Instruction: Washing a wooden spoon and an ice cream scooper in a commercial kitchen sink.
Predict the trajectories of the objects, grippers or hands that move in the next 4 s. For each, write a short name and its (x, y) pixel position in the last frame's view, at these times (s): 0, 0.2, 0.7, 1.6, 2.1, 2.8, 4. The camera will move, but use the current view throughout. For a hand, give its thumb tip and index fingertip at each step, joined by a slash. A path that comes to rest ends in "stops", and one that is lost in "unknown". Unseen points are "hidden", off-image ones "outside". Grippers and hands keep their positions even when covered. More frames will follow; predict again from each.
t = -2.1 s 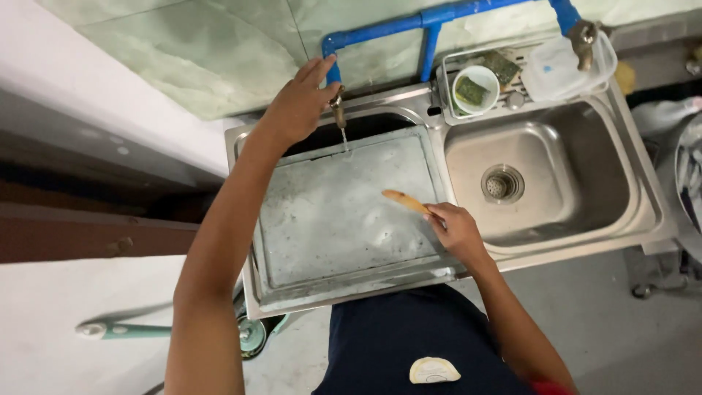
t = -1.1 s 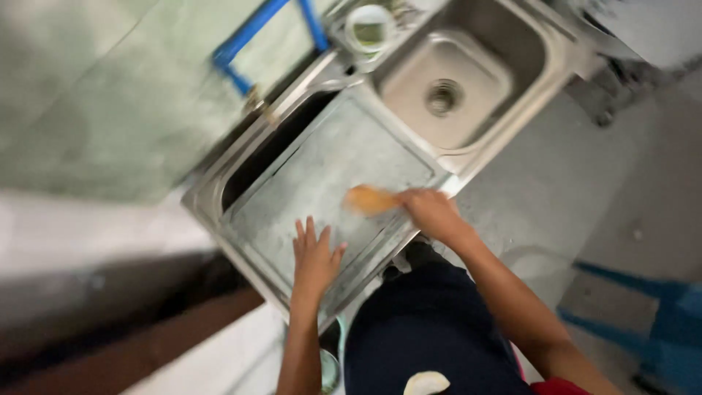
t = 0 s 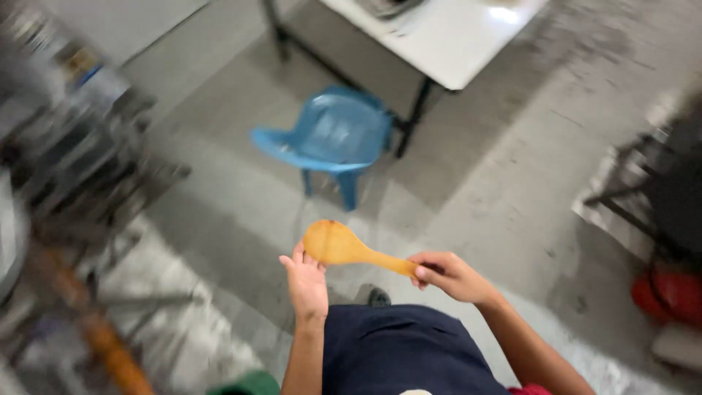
wooden spoon: (358, 251) (429, 234) (521, 142) outside outside outside outside
left hand: (282, 259)/(310, 235) (349, 183)/(383, 173) (513, 94)/(529, 110) outside outside outside outside
right hand: (417, 271)/(406, 273) (460, 255)/(451, 259) (561, 172)/(546, 171) outside outside outside outside

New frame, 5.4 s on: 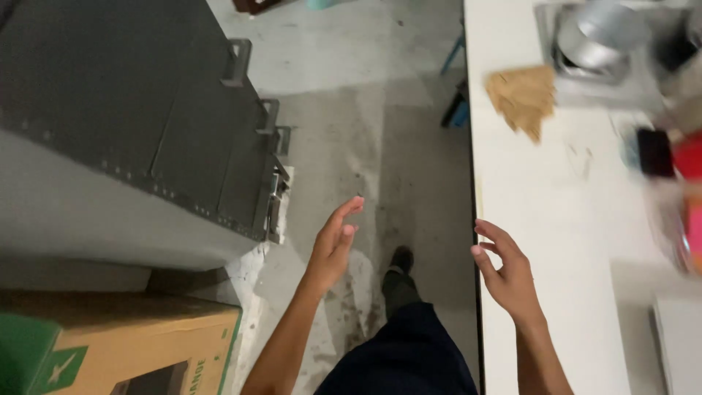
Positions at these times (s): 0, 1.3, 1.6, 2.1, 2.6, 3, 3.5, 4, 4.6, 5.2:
left hand: (350, 225)/(358, 200) outside outside outside outside outside outside outside outside outside
right hand: (471, 247)/(475, 222) outside outside outside outside outside outside outside outside outside

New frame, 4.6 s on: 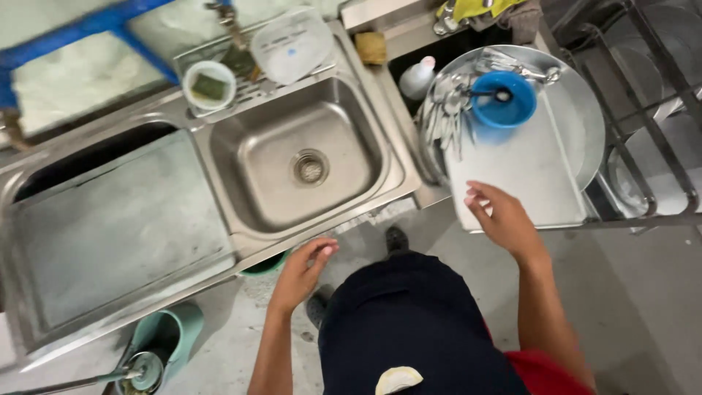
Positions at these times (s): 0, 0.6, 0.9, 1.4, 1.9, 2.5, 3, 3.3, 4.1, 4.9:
metal ice cream scooper: (529, 70) (509, 67) (511, 68) (528, 42) (208, 308) (111, 268) (123, 212) (120, 209) (104, 210) (105, 210)
brass faucet with T-handle: (10, 121) (10, 121) (10, 121) (10, 121) (10, 121) (10, 121) (10, 121) (62, 130) hidden (20, 138)
left hand: (330, 250)/(338, 243) (329, 250)/(331, 243) (325, 269)/(324, 264) (294, 320)/(288, 309) (193, 335)/(228, 307) (152, 286)/(154, 275) (21, 145)/(2, 133) (65, 125)/(64, 147) (33, 122)/(22, 113) (19, 127)/(13, 143)
right hand: (469, 203)/(470, 182) (525, 76)/(529, 68) (523, 76)/(531, 76) (554, 52)/(553, 44) (238, 269)/(236, 272) (156, 242)/(146, 239) (145, 203)/(148, 202) (141, 201)/(146, 198) (122, 198)/(129, 199) (125, 201)/(135, 199)

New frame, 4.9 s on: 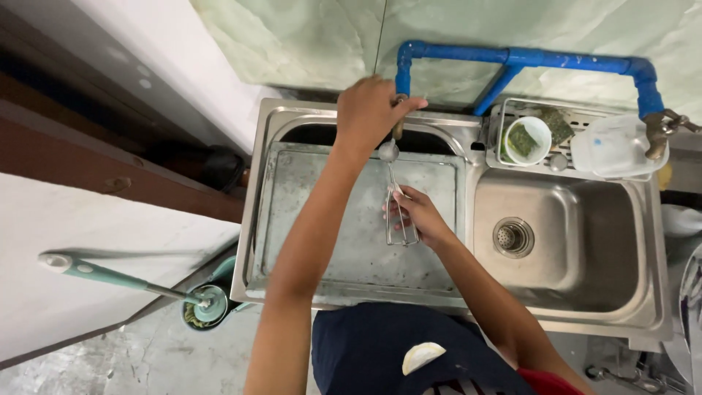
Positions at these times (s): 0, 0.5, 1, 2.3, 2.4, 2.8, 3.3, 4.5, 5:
metal ice cream scooper: (395, 197) (400, 201) (392, 179) (387, 160) (393, 161) (402, 147) (401, 151) (396, 141) (389, 152)
left hand: (424, 106)/(388, 110) (402, 165)/(398, 151) (377, 140)/(385, 139) (385, 134)/(394, 146) (396, 132)/(402, 155) (414, 144)/(402, 147) (387, 168)/(392, 175) (398, 157)/(395, 170) (375, 136)/(393, 160)
right hand: (394, 191)/(389, 189) (387, 205)/(394, 192) (393, 182)/(384, 190) (392, 158)/(388, 168) (394, 165)/(392, 170) (385, 155)/(385, 142) (407, 128)/(396, 140) (394, 137)/(391, 137) (389, 140)/(379, 128)

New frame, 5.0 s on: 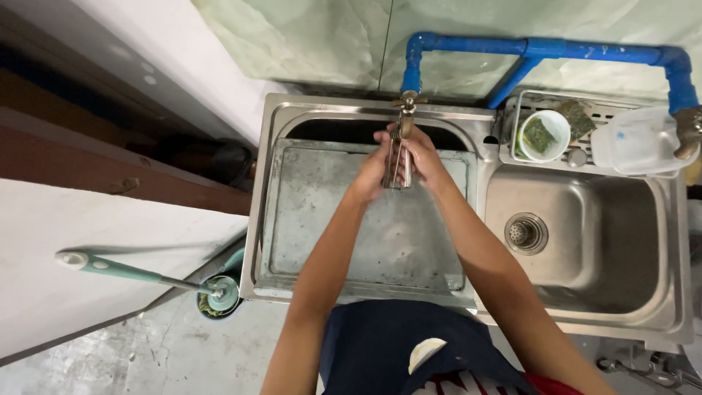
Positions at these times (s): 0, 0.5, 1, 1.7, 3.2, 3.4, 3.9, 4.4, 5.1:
metal ice cream scooper: (400, 148) (409, 147) (410, 141) (419, 137) (397, 142) (394, 133) (398, 184) (404, 200) (403, 199)
left hand: (385, 131)/(405, 156) (394, 136)/(413, 150) (405, 151)/(407, 155) (403, 172)/(406, 151) (393, 133)/(398, 135) (382, 145)/(382, 135) (381, 135)/(399, 142) (372, 143)/(401, 150) (363, 143)/(398, 151)
right hand: (400, 136)/(389, 123) (408, 125)/(394, 134) (403, 123)/(391, 129) (424, 117)/(410, 134) (394, 144)/(389, 149) (393, 139)/(384, 145) (393, 190)/(385, 195) (398, 201)/(393, 214) (391, 205)/(392, 215)

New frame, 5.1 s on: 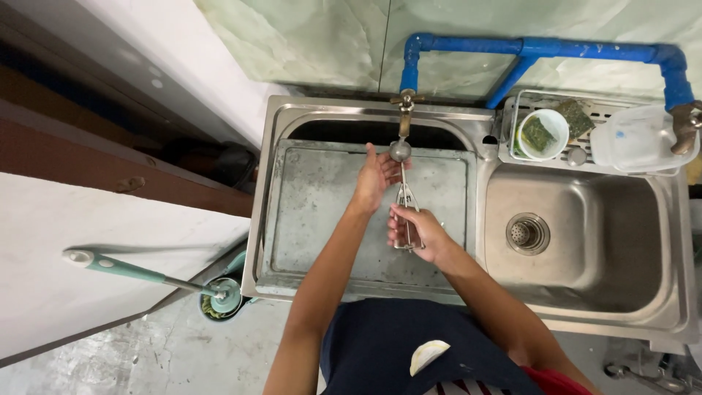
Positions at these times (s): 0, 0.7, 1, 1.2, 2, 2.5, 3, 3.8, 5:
left hand: (365, 143)/(400, 151) (368, 141)/(399, 151) (369, 140)/(399, 151) (370, 139)/(400, 149) (383, 139)/(404, 147) (388, 143)/(400, 147) (385, 144)/(397, 146) (400, 117)/(412, 136) (409, 148)/(398, 140)
right hand: (393, 203)/(395, 214) (393, 205)/(396, 215) (395, 200)/(397, 215) (395, 202)/(398, 217) (398, 205)/(399, 217) (396, 204)/(395, 217) (396, 201)/(398, 216) (400, 211)/(395, 197) (412, 194)/(400, 196)

